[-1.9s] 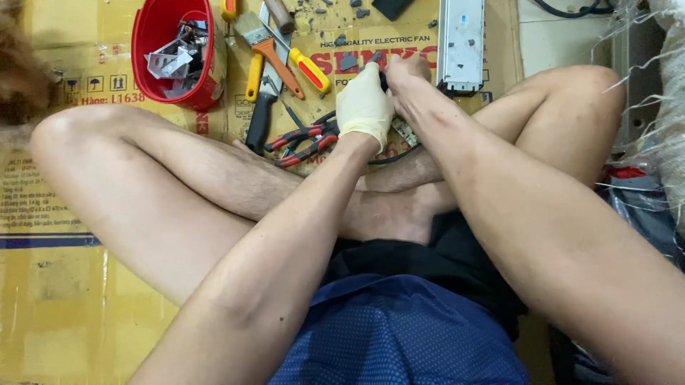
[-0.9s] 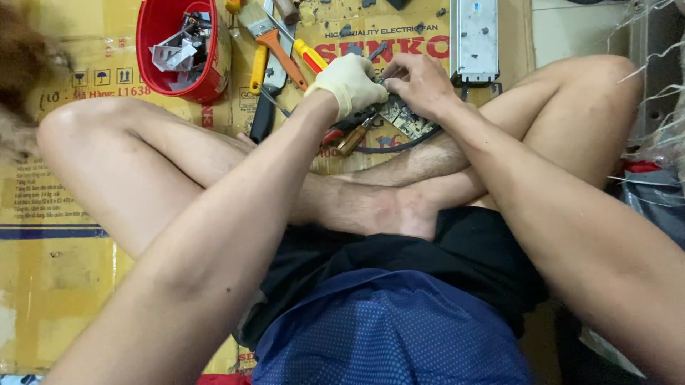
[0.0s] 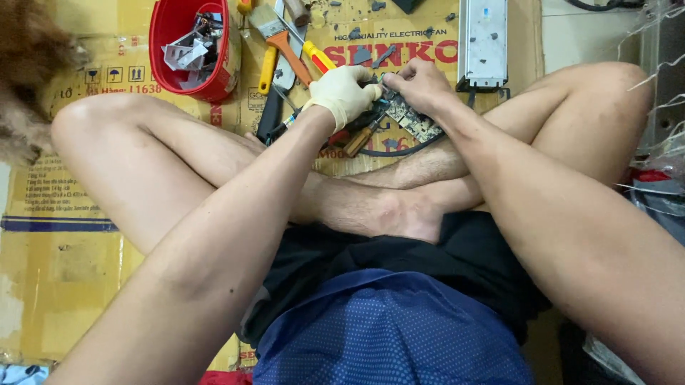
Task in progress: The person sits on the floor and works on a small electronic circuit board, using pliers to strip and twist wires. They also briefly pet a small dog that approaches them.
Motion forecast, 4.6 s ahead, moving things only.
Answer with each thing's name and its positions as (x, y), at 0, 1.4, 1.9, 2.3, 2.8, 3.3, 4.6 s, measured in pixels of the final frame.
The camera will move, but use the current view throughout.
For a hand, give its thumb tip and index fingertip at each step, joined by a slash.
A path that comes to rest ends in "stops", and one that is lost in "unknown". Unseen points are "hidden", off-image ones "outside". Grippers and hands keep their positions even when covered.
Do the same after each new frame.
circuit board: (407, 111) (389, 89) (378, 89) (391, 73) (399, 73) (403, 84) (405, 87)
red and black pliers: (351, 126) (351, 126) (351, 117) (335, 102) (299, 79) stops
amber-handled screwdriver: (362, 137) (362, 137) (362, 137) (362, 137) (362, 137) (365, 94) hidden
left hand: (378, 89)/(371, 84) (350, 65)/(345, 62) (340, 144)/(339, 122) (341, 124)/(331, 101) (279, 86)/(269, 71) (361, 107)/(357, 114) (382, 75)/(379, 77)
right hand: (387, 77)/(399, 83) (378, 114)/(408, 74) (380, 105)/(379, 86) (396, 91)/(419, 65) (399, 93)/(428, 67) (397, 99)/(414, 89) (399, 107)/(419, 79)

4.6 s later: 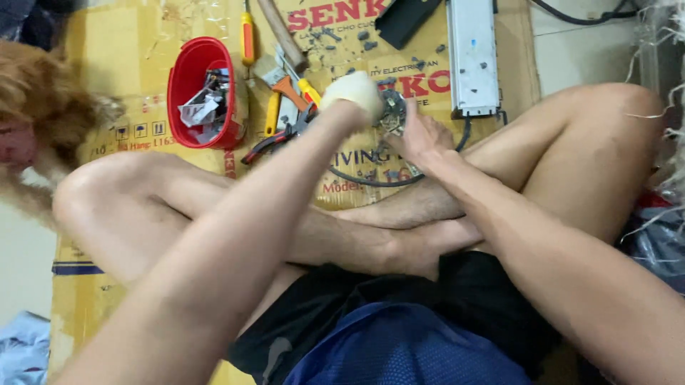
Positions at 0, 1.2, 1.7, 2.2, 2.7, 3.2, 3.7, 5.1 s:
circuit board: (393, 115) (386, 105) (397, 131) (397, 136) (398, 133) (407, 154) (395, 141) (384, 132)
amber-handled screwdriver: hidden (358, 109) (348, 106) (353, 115) (354, 106) (355, 107) (356, 108) (343, 191)
left hand: (367, 110)/(365, 110) (359, 118)/(364, 116) (357, 118)/(363, 111) (359, 122)/(366, 118) (359, 112)/(363, 110) (373, 104)/(373, 108) (357, 112)/(365, 109) (354, 96)/(352, 95)
right hand: (389, 136)/(407, 106) (380, 114)/(397, 84) (379, 95)/(379, 87) (379, 89)/(390, 93) (379, 115)/(397, 93) (388, 136)/(404, 90) (383, 110)/(404, 102) (368, 97)/(374, 97)

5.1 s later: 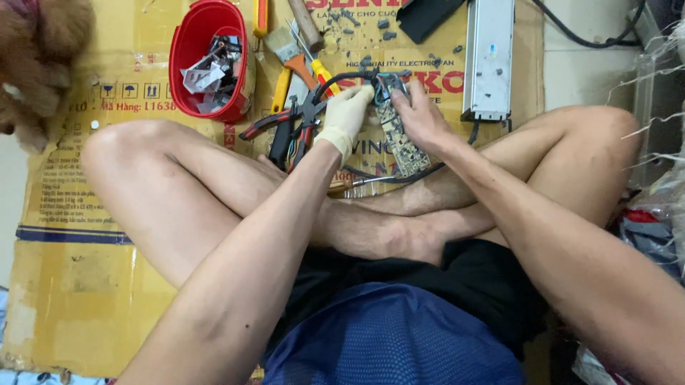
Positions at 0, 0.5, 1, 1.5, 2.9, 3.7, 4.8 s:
circuit board: (398, 130) (401, 134) (401, 132) (402, 133) (424, 105) stops
amber-handled screwdriver: (349, 183) (349, 183) (349, 183) (349, 183) (355, 137) (384, 154) (395, 148)
left hand: (375, 91)/(371, 89) (388, 105)/(376, 98) (373, 98)/(374, 96) (364, 102)/(366, 91) (351, 147)/(350, 147) (382, 161)/(382, 157) (389, 155)/(391, 153)
right hand: (390, 94)/(394, 95) (395, 96)/(396, 100) (398, 95)/(398, 104) (397, 93)/(396, 103) (401, 149)/(400, 140) (406, 146)/(401, 138) (406, 146)/(401, 141)

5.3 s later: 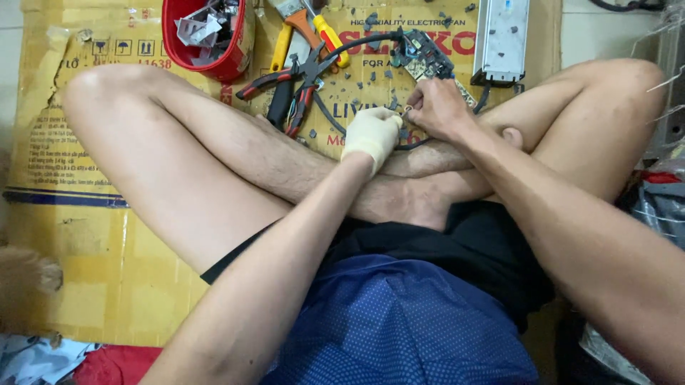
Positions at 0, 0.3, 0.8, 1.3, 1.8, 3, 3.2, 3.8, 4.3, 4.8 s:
left hand: (397, 119)/(400, 115) (393, 119)/(389, 106) (391, 125)/(389, 118) (392, 127)/(391, 119) (392, 128)/(393, 119) (412, 116)/(412, 121) (406, 115)/(402, 118) (405, 118)/(407, 113) (400, 119)/(397, 115) (400, 110)/(396, 110)
right hand: (414, 114)/(410, 107) (408, 111)/(408, 107) (412, 93)/(412, 106) (419, 107)/(410, 92) (414, 100)/(403, 93) (418, 101)/(409, 103) (417, 106)/(409, 104) (414, 107)/(412, 103) stops

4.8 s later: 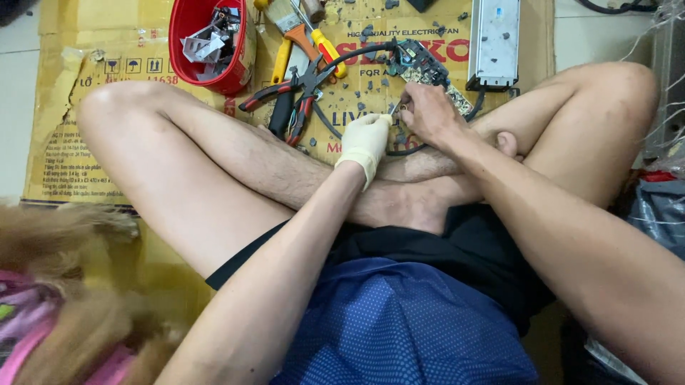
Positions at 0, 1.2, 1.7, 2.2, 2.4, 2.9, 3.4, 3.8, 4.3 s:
circuit board: (427, 70) (427, 70) (451, 34) (445, 38) stops
red and black pliers: (301, 84) (301, 84) (261, 73) (265, 79) (267, 74) (280, 64) (336, 103) (365, 111) (373, 107)
amber-handled screwdriver: (390, 115) (360, 97) (326, 69) (348, 149) stops
small electronic component: (401, 104) (393, 116) hidden hidden hidden (405, 90) (406, 86) stops
black cable: (396, 153) (396, 153) (384, 148) (378, 146) (379, 144) (390, 146) stops
yellow and red screwdriver: (327, 50) (327, 50) (327, 50) (316, 36) (323, 36) stops
left hand: (392, 117)/(389, 117) (354, 118)/(353, 113) (318, 75)/(315, 74) (342, 83)/(332, 62) (335, 67)/(333, 78) (287, 88)/(268, 80) (344, 122)/(337, 122) (363, 127)/(354, 129) (365, 121)/(353, 115)
right hand: (404, 112)/(403, 106) (396, 119)/(395, 119) (416, 73)/(415, 78) (390, 104)/(391, 106) (392, 107)/(393, 111) (409, 90)/(399, 83) (410, 85)/(412, 80) stops

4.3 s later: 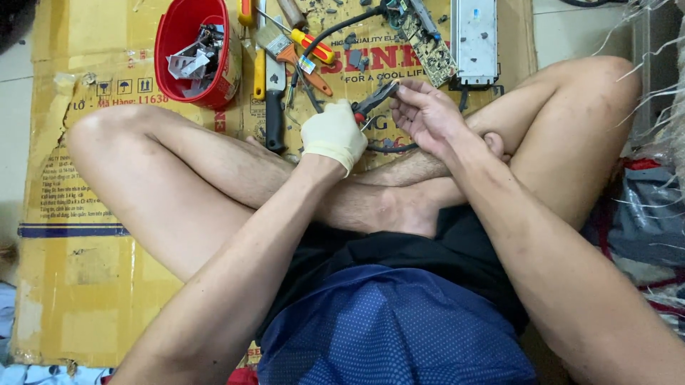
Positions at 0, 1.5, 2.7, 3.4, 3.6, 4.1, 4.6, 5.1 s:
red and black pliers: (362, 111) (350, 97) (371, 73) (371, 97) (376, 95) (378, 96) stops
left hand: (355, 125)/(343, 120) (346, 113)/(331, 99) (393, 87)/(382, 98) (350, 96)/(350, 76) (355, 91)/(354, 73) (358, 91)/(358, 76) (360, 94)/(358, 78) (365, 109)/(359, 84)
right hand: (400, 87)/(403, 82) (403, 70)/(400, 92) (348, 151)/(364, 127) (407, 91)/(397, 97) (407, 91)/(398, 96) (409, 90)/(401, 96) stops

